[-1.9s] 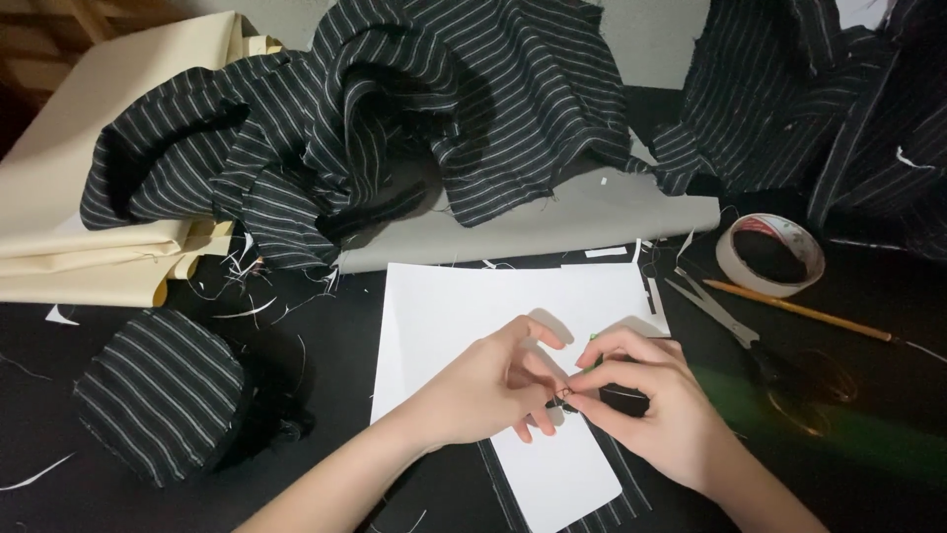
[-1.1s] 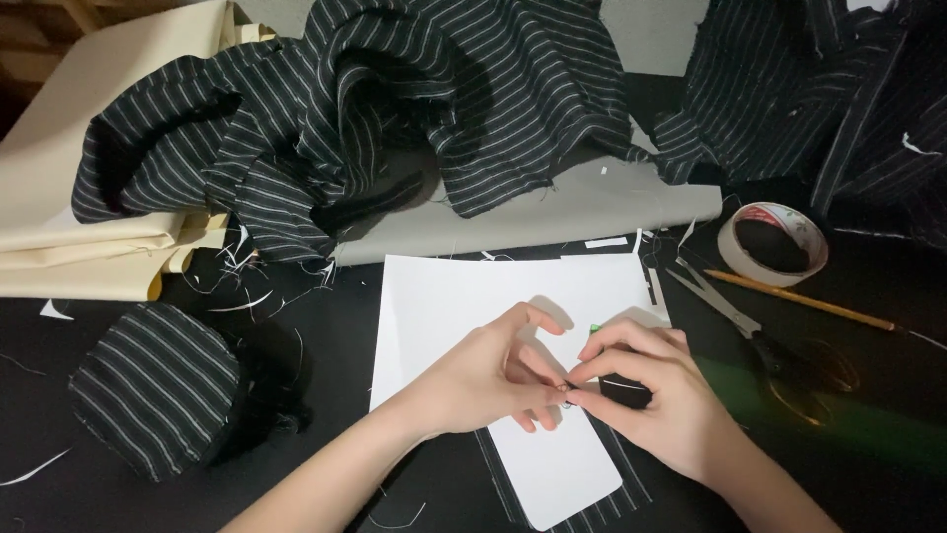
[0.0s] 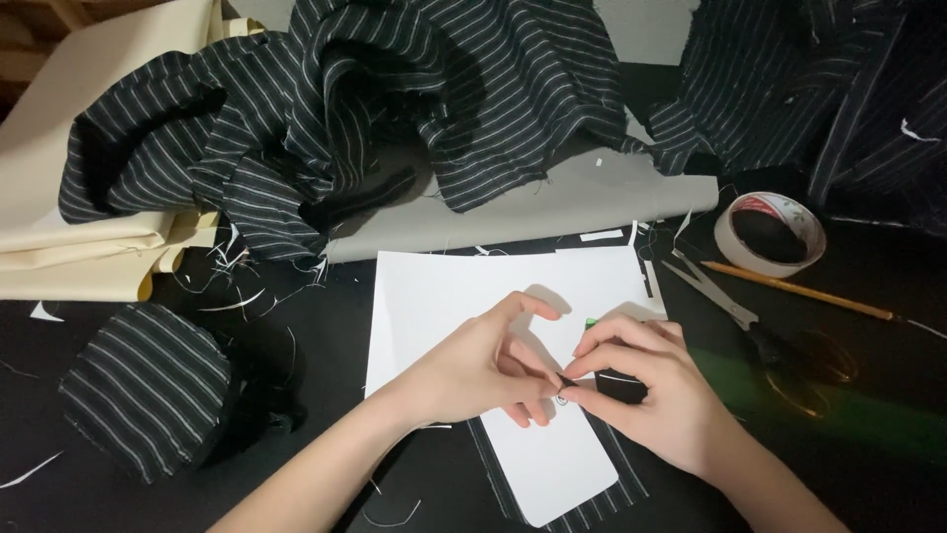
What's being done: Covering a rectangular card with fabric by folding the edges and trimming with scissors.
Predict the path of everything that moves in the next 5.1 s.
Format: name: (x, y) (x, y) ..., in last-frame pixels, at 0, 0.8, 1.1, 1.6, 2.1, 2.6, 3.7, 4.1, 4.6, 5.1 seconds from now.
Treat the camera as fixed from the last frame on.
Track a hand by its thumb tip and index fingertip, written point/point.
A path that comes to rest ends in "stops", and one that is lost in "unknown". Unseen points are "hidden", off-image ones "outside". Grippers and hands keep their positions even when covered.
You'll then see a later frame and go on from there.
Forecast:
sewing needle with thread: hidden hidden hidden hidden hidden (566, 387) (564, 380) (564, 377) (560, 371) (558, 367)
left hand: (555, 392)/(563, 330) (563, 394)/(563, 332) (562, 394)/(565, 339) (553, 381)/(566, 343) (551, 379)/(567, 343) (560, 390)/(569, 348) (534, 395)/(569, 347) (557, 390)/(570, 347) (543, 389)/(568, 345) (543, 379)/(570, 346)
right hand: (564, 401)/(571, 388) (567, 398)/(564, 393) (571, 395)/(570, 391) (575, 390)/(581, 396) stops

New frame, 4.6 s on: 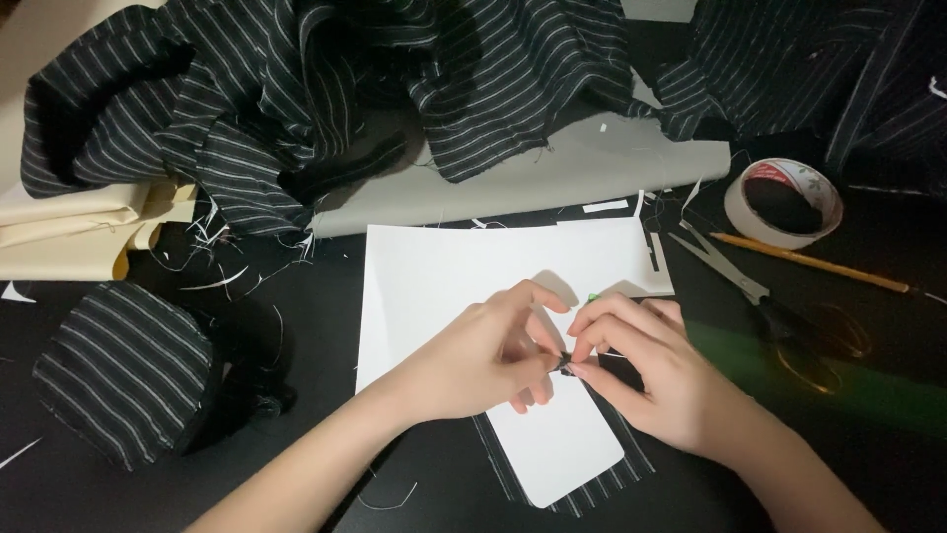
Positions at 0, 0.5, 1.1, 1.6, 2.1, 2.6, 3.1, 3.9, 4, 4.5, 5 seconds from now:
sewing needle with thread: (562, 349) (559, 346) (546, 330) (554, 334) (547, 334) (564, 356) (560, 350) (555, 345) stops
left hand: (544, 369)/(570, 322) (544, 358)/(572, 323) (529, 332)/(550, 313) (539, 337)/(553, 329) (530, 335)/(552, 337) (557, 365)/(553, 360) (550, 356)/(547, 357) (540, 349)/(539, 352) (540, 350)/(540, 352) (537, 350)/(535, 354) (529, 346)/(531, 355)
right hand: (579, 369)/(582, 371) (582, 368)/(585, 373) (582, 371)/(586, 377) (585, 383)/(583, 365) (582, 371)/(585, 379) (585, 369)/(582, 384) (587, 382)/(588, 385) (580, 394)/(592, 391) (583, 399)/(591, 392) (581, 398)/(575, 377) (580, 403)/(576, 388)

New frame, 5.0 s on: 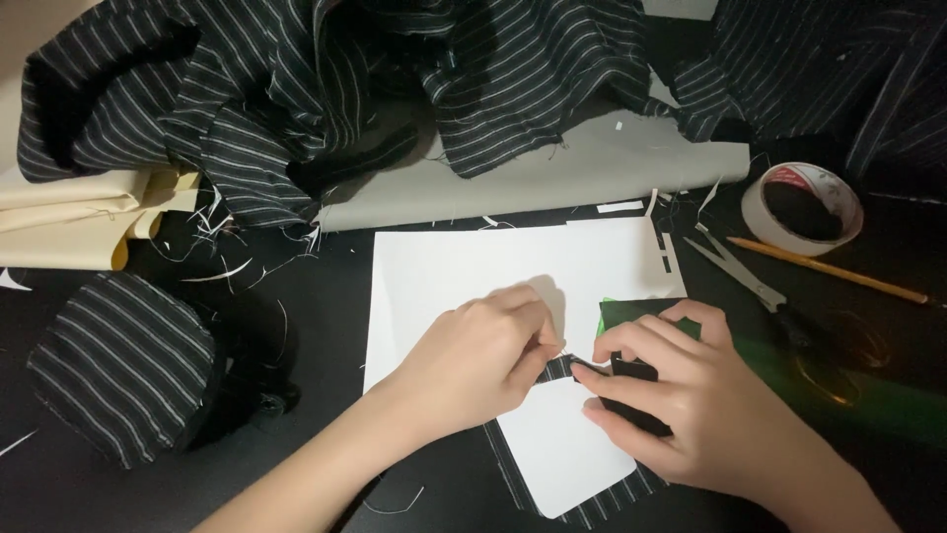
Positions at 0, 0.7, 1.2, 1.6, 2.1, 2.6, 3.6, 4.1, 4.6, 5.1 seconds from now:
white card with pinstriped fabric: (565, 443) (563, 442) (565, 443) (568, 452) (568, 452) (574, 433) (557, 432) (550, 420) (542, 416) (541, 416)
sewing needle with thread: (561, 345) (541, 317) (539, 306) (583, 347) (598, 343) (605, 327) (594, 321) (604, 318) (585, 332) (592, 333)
left hand: (540, 347)/(542, 356) (527, 319)/(515, 326) (521, 314)/(516, 315) (569, 346)/(561, 352) (584, 363)/(594, 367) (580, 350)/(570, 373) (569, 364)/(566, 344) (568, 348)/(594, 363) (549, 318)/(549, 348) (557, 327)/(549, 350)
right hand: (593, 407)/(588, 391) (593, 400)/(589, 394) (592, 399)/(590, 396) (601, 379)/(601, 369) (604, 358)/(603, 340) (616, 343)/(608, 331) (609, 328)/(615, 340) (623, 326)/(631, 339) (598, 343)/(605, 357) (593, 343)/(590, 359)

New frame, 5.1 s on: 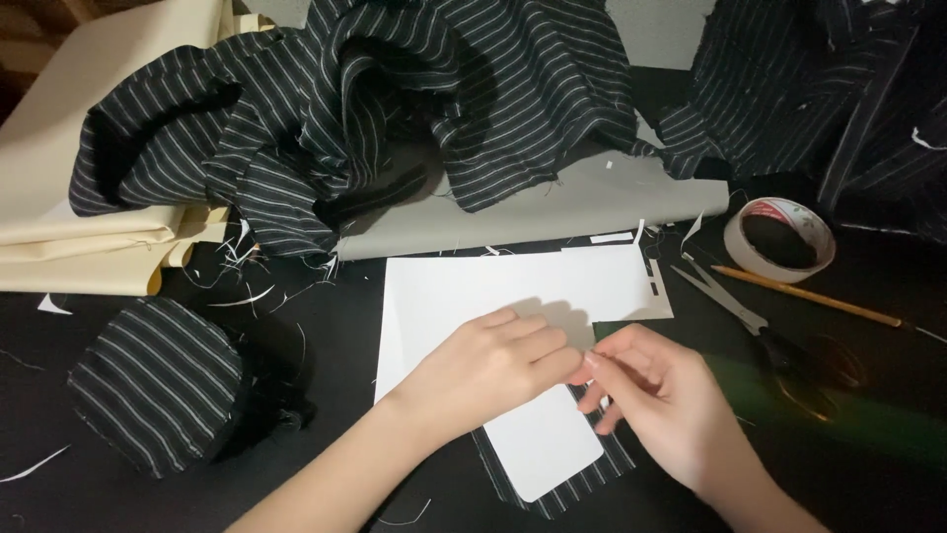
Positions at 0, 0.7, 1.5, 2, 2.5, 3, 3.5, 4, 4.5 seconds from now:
sewing needle with thread: (584, 354) (561, 377) (549, 379) (545, 379) hidden hidden hidden hidden hidden
left hand: (552, 348)/(545, 369) (532, 375)/(531, 369) (549, 348)/(534, 353) (551, 357)/(542, 360) (561, 378)/(548, 360) (549, 374)/(555, 356) (533, 361)/(549, 342) (543, 382)/(546, 339) (556, 384)/(547, 339)
right hand: (586, 363)/(583, 379) (567, 392)/(579, 403) (554, 391)/(560, 388) (558, 378)/(555, 381) (553, 378)/(563, 368) (558, 390)/(544, 369) (554, 387)/(552, 385) (557, 389)/(561, 387) (563, 387)/(565, 392)

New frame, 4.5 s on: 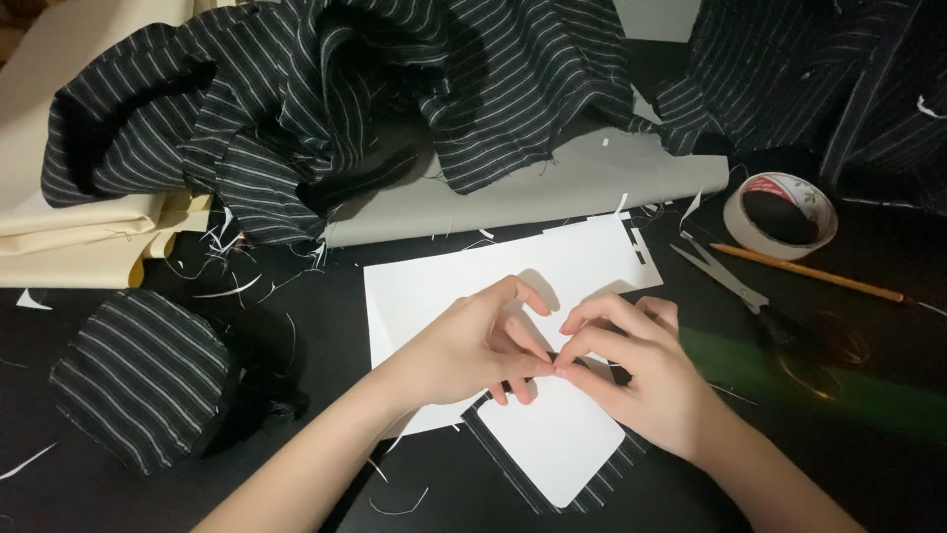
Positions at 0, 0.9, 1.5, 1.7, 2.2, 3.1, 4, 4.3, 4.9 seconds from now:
white card with pinstriped fabric: (550, 432) (553, 436) (553, 438) (554, 439) (554, 438) (552, 440) (553, 441) (552, 441) (562, 453)
sewing needle with thread: hidden (549, 346) (548, 346) (545, 344) (541, 341) (531, 335) (515, 304) (522, 304) (583, 333)
left hand: (555, 370)/(546, 323) (521, 343)/(549, 329) (536, 347)/(549, 336) (526, 344)/(547, 336) (525, 340)/(543, 338) (510, 333)/(528, 321) (486, 303)/(503, 289) (496, 297)/(511, 291) (574, 339)/(565, 340)
right hand: (563, 372)/(565, 377) (578, 380)/(583, 388) (563, 374)/(561, 378) (573, 379)/(577, 389) (586, 388)/(588, 398) (576, 408)/(577, 408) (585, 404)/(566, 382) (582, 404)/(566, 385) (586, 365)/(597, 352)

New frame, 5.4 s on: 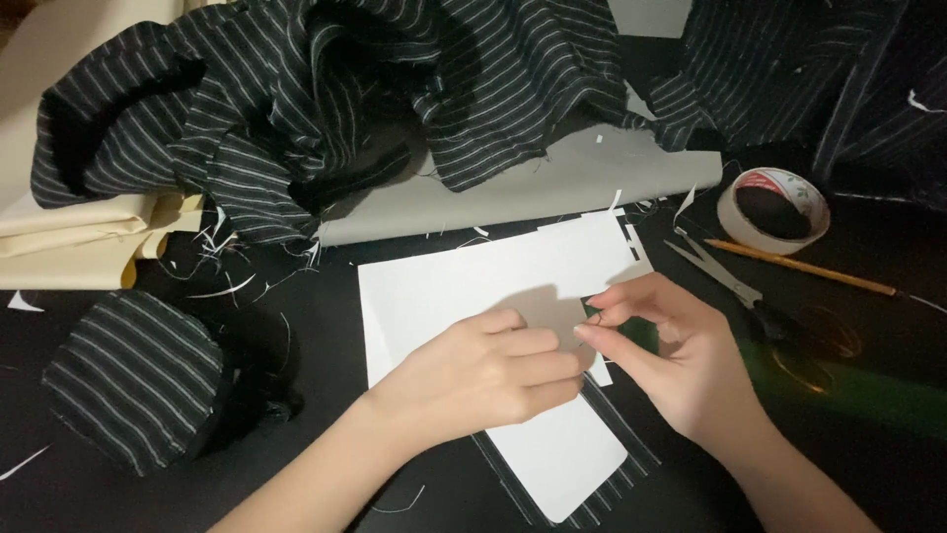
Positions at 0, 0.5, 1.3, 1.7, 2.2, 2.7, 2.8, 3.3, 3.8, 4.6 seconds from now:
white card with pinstriped fabric: (553, 447) (548, 426) (547, 428) (548, 427) (550, 425) (548, 426) (549, 425) stops
sewing needle with thread: (586, 324) (576, 328) (561, 358) (554, 365) hidden hidden hidden hidden hidden hidden
left hand: (554, 351)/(563, 372) (540, 330)/(541, 355) (536, 342)/(544, 340) (538, 339)/(542, 332) (548, 355)/(549, 338) (551, 370)/(551, 336) (551, 371)/(551, 336) (553, 371)/(557, 343) (545, 368)/(558, 347) (541, 359)/(554, 348)
right hand: (590, 336)/(598, 317) (587, 337)/(583, 333) (567, 374)/(570, 374) (560, 376)/(568, 375) (558, 375)/(572, 348) (552, 360)/(551, 341) (549, 365)/(548, 343) (546, 382)/(568, 369) (558, 368)/(567, 368) (563, 366)/(569, 372)

